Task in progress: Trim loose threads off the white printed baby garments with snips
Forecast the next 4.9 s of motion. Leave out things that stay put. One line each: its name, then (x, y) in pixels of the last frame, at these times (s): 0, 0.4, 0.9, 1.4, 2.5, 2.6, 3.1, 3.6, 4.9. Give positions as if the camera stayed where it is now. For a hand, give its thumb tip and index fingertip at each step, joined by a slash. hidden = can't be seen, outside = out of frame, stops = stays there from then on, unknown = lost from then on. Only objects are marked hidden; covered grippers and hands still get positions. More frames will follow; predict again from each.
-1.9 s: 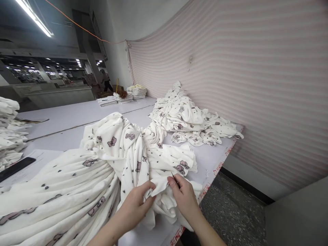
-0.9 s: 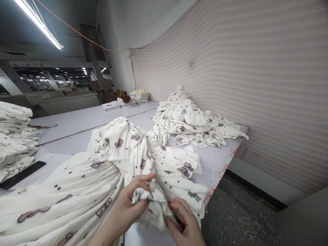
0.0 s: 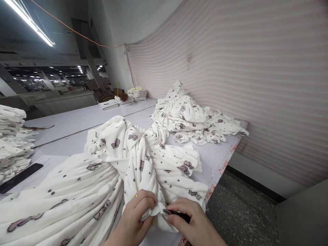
black thread snips: (177, 215) (174, 199) (164, 206) (162, 206) (205, 195) (202, 198) (207, 193) (218, 213) (188, 194)
white printed baby garment: (146, 191) (149, 196) (146, 199) (145, 196) (131, 199) (129, 199) hidden hidden hidden
white printed baby garment: hidden hidden hidden hidden (169, 189) (172, 191) (180, 196) (184, 192) (176, 198)
left hand: (148, 211)/(153, 215) (154, 198)/(155, 201) (151, 198)/(152, 198) (156, 201)/(158, 203) unknown
right hand: (168, 215)/(164, 218) (170, 198)/(167, 197) (161, 202)/(153, 197) (160, 203)/(156, 197) (196, 193)/(190, 187) (203, 200)/(195, 189) (198, 186)/(198, 193) (204, 201)/(201, 199) (185, 194)/(181, 198)

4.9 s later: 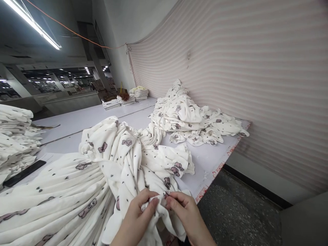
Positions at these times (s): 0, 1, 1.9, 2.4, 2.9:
black thread snips: (170, 197) (175, 209) (165, 194) (164, 194) (155, 208)
white printed baby garment: (156, 202) (119, 204) hidden hidden hidden
white printed baby garment: hidden (159, 195) (143, 204) (141, 198) (139, 199)
left hand: (159, 198)/(162, 200) (114, 196)/(116, 190) outside/(127, 241) (131, 209)/(133, 216) (134, 211)/(139, 213)
right hand: (166, 198)/(164, 202) (179, 212)/(170, 205) (158, 190)/(157, 193) (160, 191)/(161, 187) (151, 207)/(146, 203)

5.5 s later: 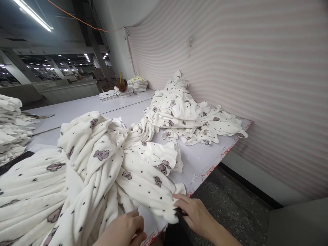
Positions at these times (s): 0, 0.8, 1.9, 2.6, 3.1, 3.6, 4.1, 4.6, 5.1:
black thread snips: (181, 211) (184, 211) (176, 204) (173, 220) (164, 201) (132, 207) (147, 176) (138, 182) (131, 184)
white printed baby garment: (151, 188) (154, 195) (153, 192) (151, 199) hidden hidden hidden hidden hidden
white printed baby garment: hidden hidden hidden hidden hidden (137, 179) (132, 180) (123, 179) (118, 181)
left hand: (136, 235)/(141, 240) (145, 208)/(147, 213) (155, 209)/(163, 203) (150, 219)/(155, 221) unknown
right hand: (182, 215)/(174, 209) (176, 211)/(175, 201) (170, 202)/(166, 208) (165, 220)/(163, 222) (155, 203)/(154, 195) (137, 203)/(133, 194) (140, 171)/(142, 179) (134, 184)/(132, 173) (125, 187)/(121, 186)

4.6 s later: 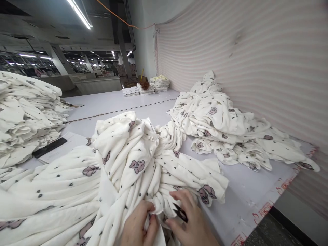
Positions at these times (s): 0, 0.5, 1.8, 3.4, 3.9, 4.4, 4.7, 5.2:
black thread snips: (180, 213) (174, 216) (169, 206) (175, 189) (175, 201) (159, 236) (160, 236) (153, 210)
white printed baby garment: (161, 204) (157, 206) (156, 209) (107, 194) hidden hidden hidden hidden
white printed baby garment: hidden hidden hidden (156, 187) (150, 203) (144, 212) (144, 211) (137, 212)
left hand: (152, 212)/(156, 213) (151, 212)/(154, 214) (153, 203)/(156, 200) (102, 224)/(106, 219) (133, 214)/(127, 221) (130, 218)/(132, 219) (137, 216)/(143, 213) (138, 206)/(142, 207)
right hand: (175, 213)/(172, 196) (166, 217)/(161, 214) (160, 201)/(160, 211) (167, 185)/(170, 196) (168, 194)/(168, 201) (152, 231)/(149, 228) (149, 234)/(152, 223) (146, 205)/(143, 206)

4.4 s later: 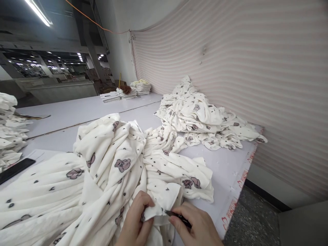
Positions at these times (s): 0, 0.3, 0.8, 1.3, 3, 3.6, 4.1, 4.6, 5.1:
black thread snips: (179, 218) (181, 216) (167, 200) (169, 208) (179, 236) (175, 223) (183, 214) (191, 188) (187, 209)
white printed baby garment: (161, 202) (161, 201) (153, 206) (153, 209) hidden hidden hidden hidden hidden
white printed baby garment: hidden hidden hidden hidden (156, 244) (157, 231) (152, 228) (158, 242) hidden
white printed baby garment: hidden hidden hidden hidden hidden hidden (163, 195) (171, 190) (167, 200)
left hand: (150, 211)/(153, 211) (156, 207)/(160, 204) (155, 199)/(156, 200) (155, 199)/(155, 201) unknown
right hand: (172, 215)/(168, 216) (171, 218)/(170, 209) (160, 197)/(156, 200) (162, 206)/(159, 202) (173, 244)/(166, 226) (172, 225)/(170, 228) (183, 219)/(173, 206) (183, 189)/(185, 194) (183, 207)/(177, 187)

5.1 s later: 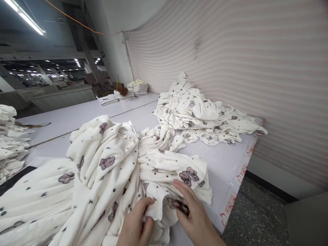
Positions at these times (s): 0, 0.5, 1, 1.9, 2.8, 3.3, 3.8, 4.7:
black thread snips: (181, 207) (177, 212) (171, 217) (167, 200) (173, 207) (176, 213) (207, 182) (199, 219)
white printed baby garment: (161, 200) (156, 203) (154, 208) (154, 209) (154, 213) (158, 204) hidden hidden
white printed baby garment: hidden hidden hidden hidden hidden (176, 177) (180, 178) (171, 192)
left hand: (149, 214)/(153, 205) (143, 216)/(147, 218) (144, 216)/(151, 217) (156, 204)/(158, 201) (157, 203)/(159, 208) (160, 215)/(163, 221) unknown
right hand: (179, 205)/(172, 186) (170, 216)/(165, 206) (164, 218)/(160, 222) (159, 197)/(160, 204) (164, 209)/(162, 198) (173, 217)/(169, 205) (200, 179)/(196, 186) (192, 219)/(182, 209)

